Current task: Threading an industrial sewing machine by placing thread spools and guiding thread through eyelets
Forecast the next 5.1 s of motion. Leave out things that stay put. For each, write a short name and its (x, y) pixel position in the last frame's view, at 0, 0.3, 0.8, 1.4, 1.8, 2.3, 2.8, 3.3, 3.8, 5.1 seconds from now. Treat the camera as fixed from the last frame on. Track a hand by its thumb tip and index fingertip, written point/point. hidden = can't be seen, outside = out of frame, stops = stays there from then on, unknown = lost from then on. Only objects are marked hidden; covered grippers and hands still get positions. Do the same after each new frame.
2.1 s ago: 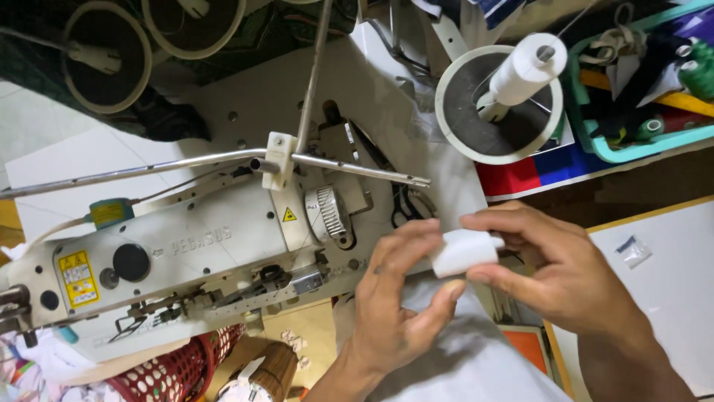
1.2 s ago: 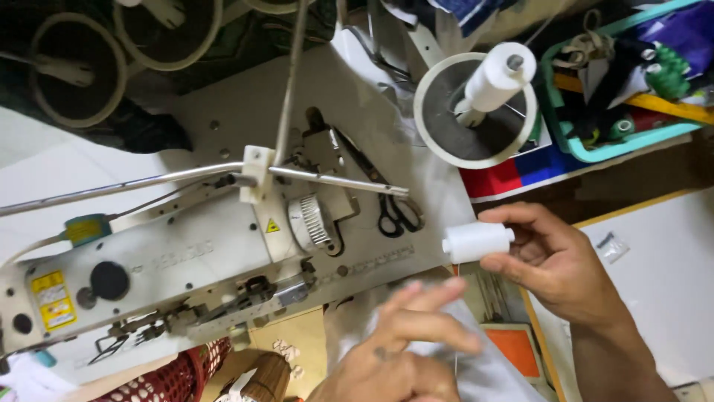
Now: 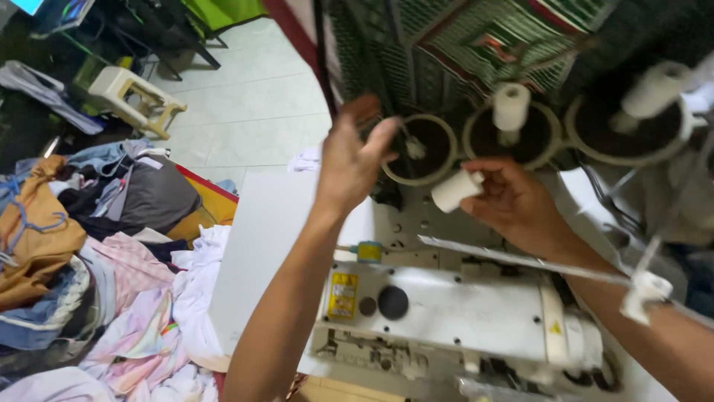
small white thread spool: (456, 190) (424, 110) (399, 129) stops
white thread strand: hidden hidden hidden hidden hidden (411, 170) (434, 193) (442, 191) (451, 168) (451, 159)
left hand: (398, 123)/(376, 102) (396, 132)/(400, 128) (374, 177)/(382, 179) (378, 197)/(386, 195) (373, 195)/(382, 195) (384, 190)/(389, 200) (427, 204)/(426, 211) (430, 195)/(430, 207) (427, 154)/(435, 163) (441, 170)/(453, 172)
right hand: (468, 203)/(473, 163) (427, 122)/(437, 77) (404, 142)/(390, 105) (421, 157)/(431, 150) (416, 157)/(427, 154) (431, 183)/(431, 192) (445, 190)/(436, 190) (454, 190)/(451, 186) (466, 179)/(465, 173) (466, 153)/(460, 149)

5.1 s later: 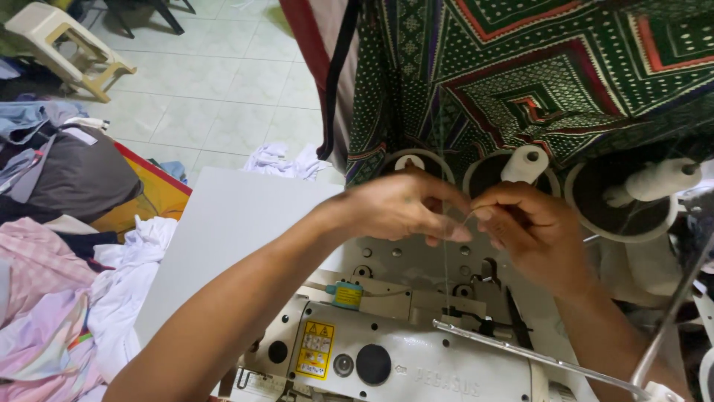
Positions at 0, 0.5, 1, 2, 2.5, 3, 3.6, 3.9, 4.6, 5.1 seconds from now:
white thread strand: (469, 217) (453, 221) (442, 231) (483, 231) (475, 234) (452, 221) (420, 218) (435, 232) (439, 231) (440, 206)
left hand: (463, 233)/(469, 231) (390, 244)/(406, 241) (446, 273)/(436, 277) (457, 229)/(478, 224) (459, 242)/(475, 232) (407, 249)/(414, 247) (371, 185)/(373, 191) (436, 212)/(415, 215) (431, 186)/(405, 204) (446, 219)/(439, 194)
right hand: (484, 211)/(477, 205) (486, 259)/(471, 256) (467, 268)/(438, 246) (487, 248)/(474, 254) (482, 259)/(459, 268) (497, 237)/(476, 231) (448, 242)/(431, 251) (449, 251)/(434, 256) (438, 238)/(437, 222) (452, 217)/(430, 224)

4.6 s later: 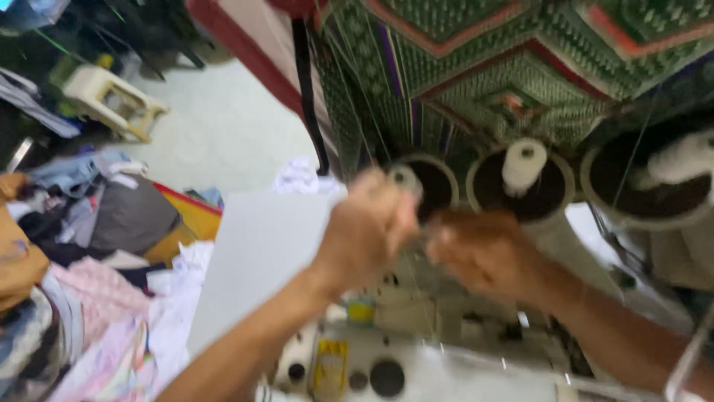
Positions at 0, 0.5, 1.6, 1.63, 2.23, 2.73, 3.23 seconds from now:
black-handled scissors: hidden hidden (591, 382) (580, 376) (646, 399) (525, 299) (453, 284)
white thread strand: (424, 230) (426, 204) hidden hidden hidden hidden hidden
left hand: (410, 186)/(389, 207) (430, 217)/(423, 192) (361, 255)/(360, 252) (358, 260)/(357, 257) (369, 268)/(366, 272) (336, 285)/(338, 290) (326, 313)/(329, 313)
right hand: (428, 237)/(418, 222) (440, 214)/(418, 223) (584, 389)/(593, 388) (576, 393)/(591, 388) outside/(652, 398) (594, 339)/(555, 306) (502, 334)/(468, 275)

